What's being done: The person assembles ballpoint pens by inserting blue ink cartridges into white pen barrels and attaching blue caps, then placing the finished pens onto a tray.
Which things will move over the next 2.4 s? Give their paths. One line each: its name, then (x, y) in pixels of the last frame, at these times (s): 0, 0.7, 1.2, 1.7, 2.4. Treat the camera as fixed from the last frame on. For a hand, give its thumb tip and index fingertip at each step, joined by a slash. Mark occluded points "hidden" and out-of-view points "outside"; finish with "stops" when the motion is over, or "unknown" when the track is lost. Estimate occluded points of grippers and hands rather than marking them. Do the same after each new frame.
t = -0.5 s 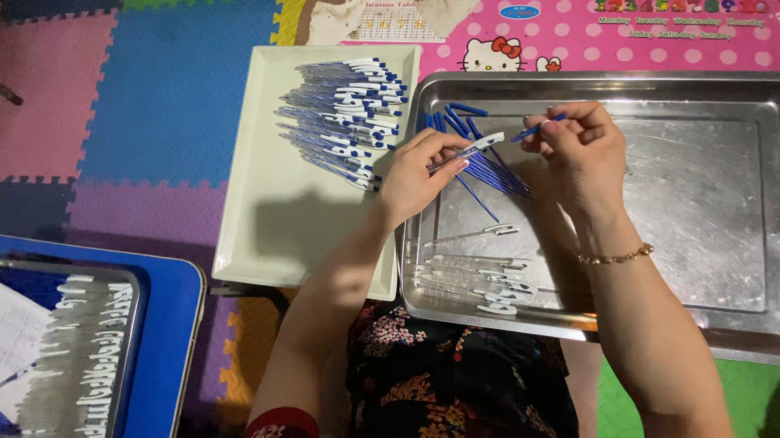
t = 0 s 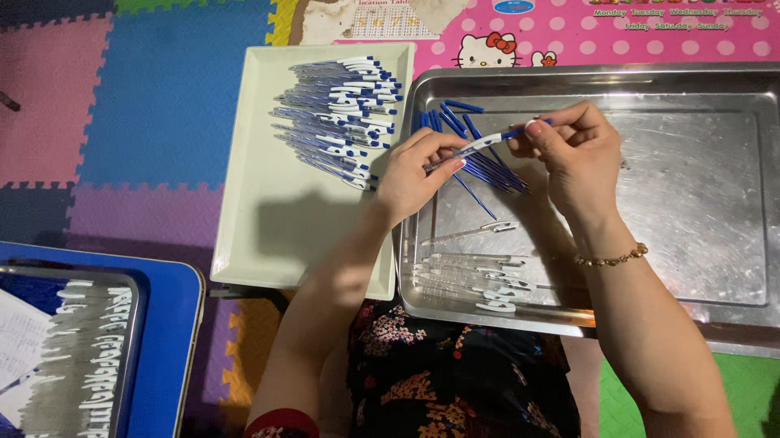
blue pen cap piece: (525, 129) (511, 136) hidden hidden hidden
left hand: (462, 160)/(465, 144) (467, 163)/(472, 148) (472, 168)/(474, 153) (473, 163)/(475, 148) (332, 104)/(327, 75)
right hand: (528, 118)/(545, 119) (521, 120)/(530, 125) (511, 131)/(520, 134) (513, 126)/(522, 127) (555, 106)/(557, 121)

